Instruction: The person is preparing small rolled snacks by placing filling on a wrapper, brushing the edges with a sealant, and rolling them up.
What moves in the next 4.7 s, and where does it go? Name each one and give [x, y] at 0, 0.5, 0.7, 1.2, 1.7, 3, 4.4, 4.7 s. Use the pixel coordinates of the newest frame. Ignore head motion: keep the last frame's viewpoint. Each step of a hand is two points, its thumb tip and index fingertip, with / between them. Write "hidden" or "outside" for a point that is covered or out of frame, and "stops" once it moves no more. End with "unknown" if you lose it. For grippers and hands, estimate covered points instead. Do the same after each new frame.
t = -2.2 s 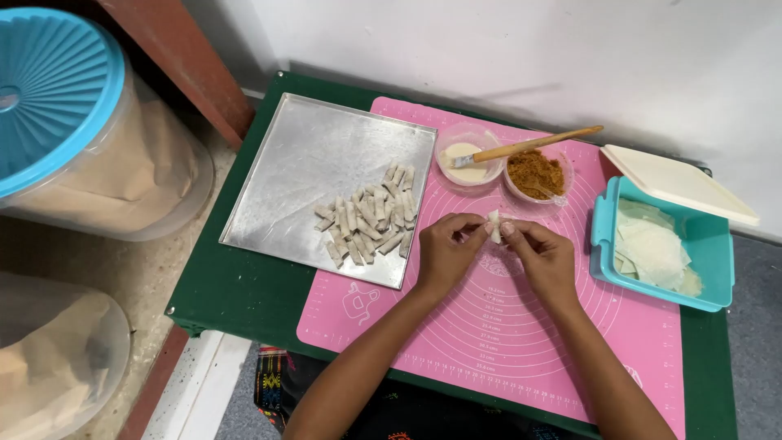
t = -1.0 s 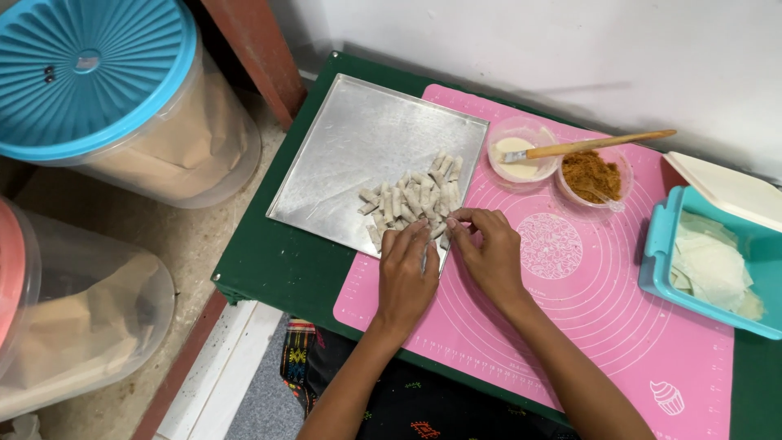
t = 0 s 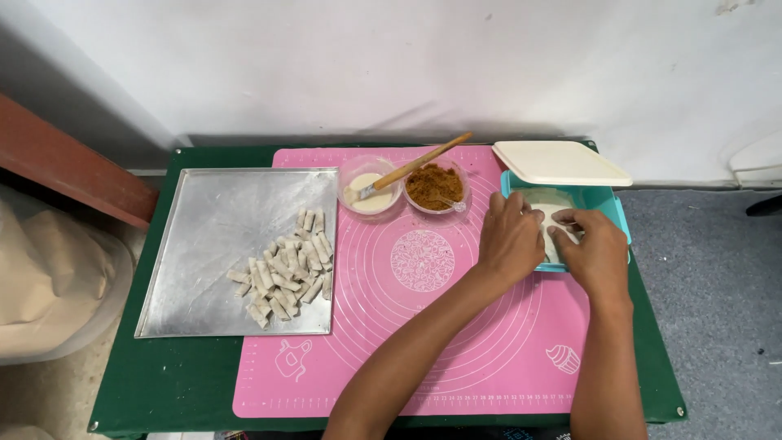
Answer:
thin white pastry wrapper: hidden [557, 244] [560, 232] [462, 249] [414, 254] [420, 269] stops
left hand: [538, 233]/[538, 225] [539, 237]/[531, 234] [549, 227]/[538, 219] [451, 239]/[446, 224] [397, 282]/[400, 279] [400, 275]/[397, 277] [424, 212]/[426, 218] [424, 212]/[425, 220]
right hand: [555, 233]/[558, 219] [561, 234]/[563, 229] [580, 216]/[577, 213] [479, 252]/[494, 205] [431, 278]/[425, 275] [453, 256]/[460, 247] [457, 200]/[462, 194] [457, 203]/[464, 198]

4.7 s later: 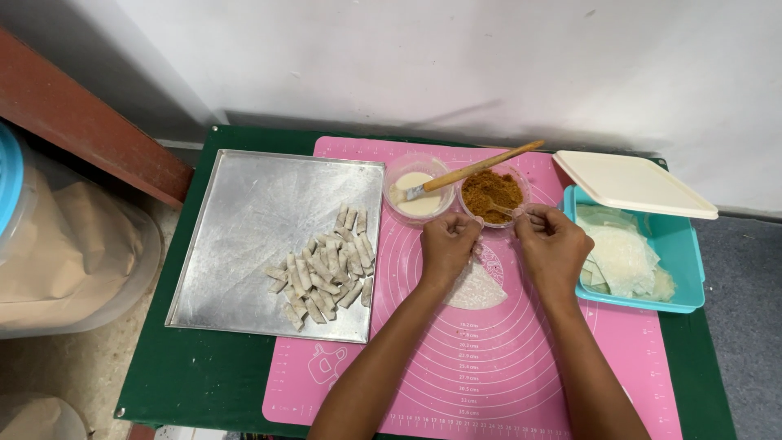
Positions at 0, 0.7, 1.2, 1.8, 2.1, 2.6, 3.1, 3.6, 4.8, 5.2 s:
small clear plastic spoon: [502, 209] [501, 210] [499, 239] [485, 286] [486, 286] [491, 281] [494, 280] [494, 279] [520, 207] [512, 218]
left hand: [482, 224]/[481, 232] [478, 225]/[478, 230] [455, 266]/[455, 244] [461, 294]/[459, 277] [461, 293]/[461, 279] [455, 291]/[460, 272] [453, 293]/[462, 279] [454, 297]/[467, 281] [480, 251]/[487, 216] [477, 255]/[486, 216]
right hand: [520, 218]/[527, 213] [528, 222]/[532, 213] [530, 251]/[537, 241] [512, 294]/[519, 284] [511, 294]/[519, 287] [518, 290]/[527, 282] [524, 290]/[532, 282] [522, 289]/[531, 279] [541, 213]/[546, 207] [522, 223]/[529, 225]

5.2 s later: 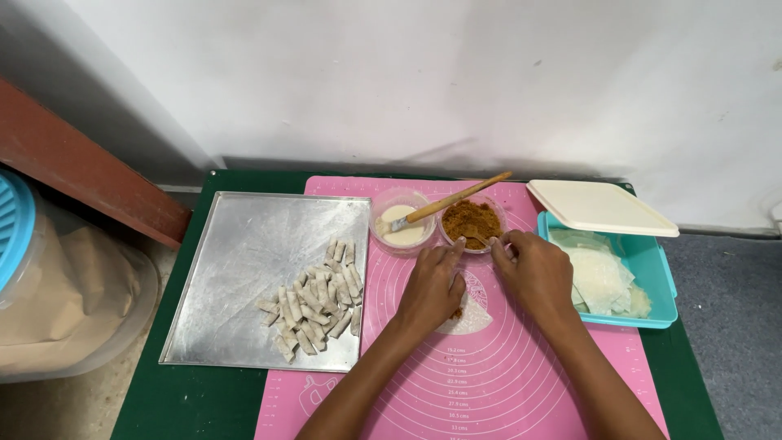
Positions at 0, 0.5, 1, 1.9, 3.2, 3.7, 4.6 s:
wooden-handled brush: [446, 202] [444, 202] [444, 233] [521, 259] [540, 286] [538, 278] [441, 207]
left hand: [456, 279]/[462, 241] [402, 256]/[399, 239] [394, 260]/[391, 242] [394, 258]/[389, 240] [436, 290]/[434, 289] [436, 289]/[434, 289] [403, 273]/[398, 249]
right hand: [496, 247]/[503, 248] [472, 191]/[488, 184] [467, 241]/[468, 232] [564, 258]/[554, 259] [582, 280]/[576, 285] [585, 277]/[577, 281] [466, 192]/[467, 202]

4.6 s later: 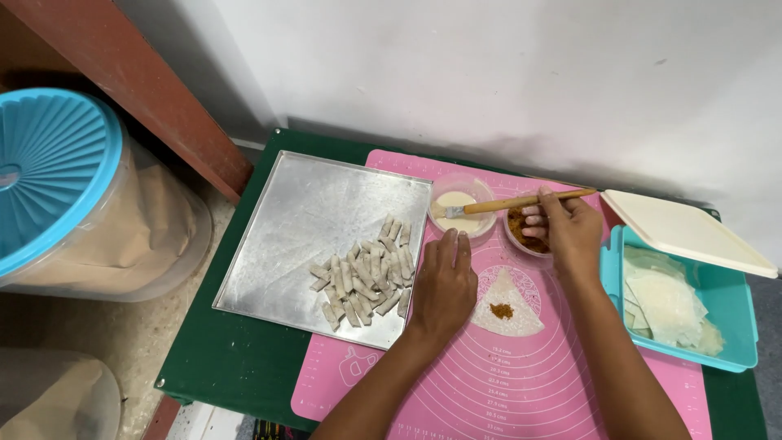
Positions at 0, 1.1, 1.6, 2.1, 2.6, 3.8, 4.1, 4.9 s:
left hand: [464, 265]/[464, 239] [476, 294]/[477, 289] [497, 320]/[493, 306] [497, 325]/[492, 309] [498, 326]/[493, 309] [495, 334]/[487, 327] [497, 333]/[486, 326] [499, 338]/[485, 329]
right hand: [544, 192]/[541, 202] [477, 321]/[483, 318] [511, 325]/[514, 327] [524, 328]/[547, 324] [521, 325]/[526, 325] [513, 325]/[515, 313] [513, 326]/[514, 313] [517, 330]/[516, 315]

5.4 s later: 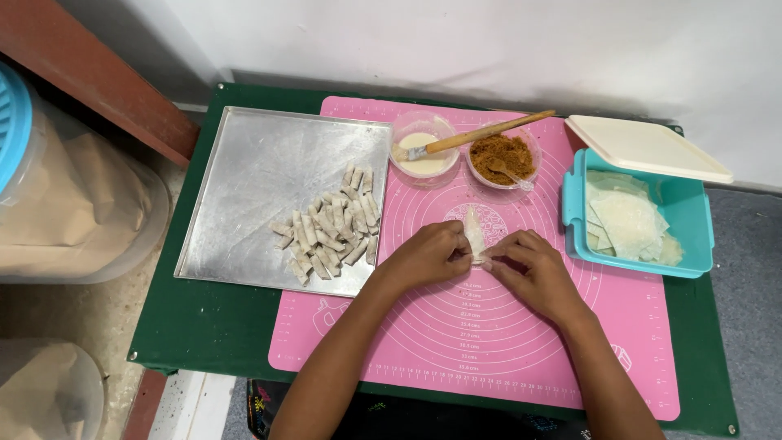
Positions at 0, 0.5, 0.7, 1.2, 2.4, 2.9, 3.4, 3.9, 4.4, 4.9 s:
thin white pastry wrapper: [474, 238] [474, 236] [477, 237] [478, 237] [473, 230] [472, 226] [471, 223] stops
left hand: [468, 268]/[457, 263] [464, 256]/[457, 259] [465, 258]/[466, 248] [471, 254]/[468, 254] [466, 250]/[466, 246] [466, 242]/[467, 242] [466, 242]/[468, 235] [466, 240]/[464, 226] [466, 232]/[466, 226] [465, 226]/[465, 220]
right hand: [489, 266]/[486, 258] [484, 260]/[493, 258] [484, 259]/[493, 250] [492, 260]/[489, 252] [480, 247]/[483, 241] [486, 241]/[486, 230] [480, 238]/[480, 232] [478, 234]/[480, 227] [478, 233]/[479, 223] [478, 226]/[477, 216]

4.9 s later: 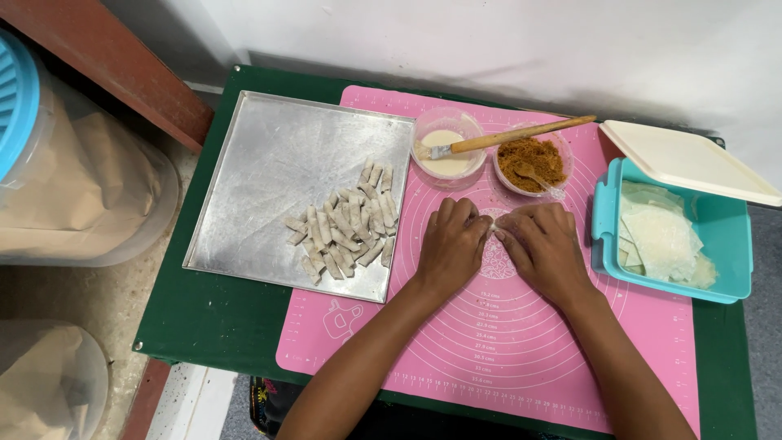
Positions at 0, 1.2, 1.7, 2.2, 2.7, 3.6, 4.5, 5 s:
thin white pastry wrapper: [494, 226] [487, 211] [461, 210] [362, 234] hidden hidden hidden hidden
thin white pastry wrapper: hidden hidden hidden hidden hidden [666, 234] [685, 242] [617, 244]
left hand: [486, 233]/[486, 226] [469, 224]/[475, 207] [453, 218]/[453, 214] [353, 257]/[351, 246] [359, 262]/[358, 253] [632, 252]/[639, 248] [660, 227]/[657, 221] [627, 224]/[611, 201]
right hand: [501, 234]/[500, 223] [495, 216]/[494, 207] [465, 224]/[466, 204] [366, 236]/[373, 223] [389, 239]/[387, 238] [674, 255]/[677, 247] [719, 242]/[731, 222] [633, 250]/[647, 236]

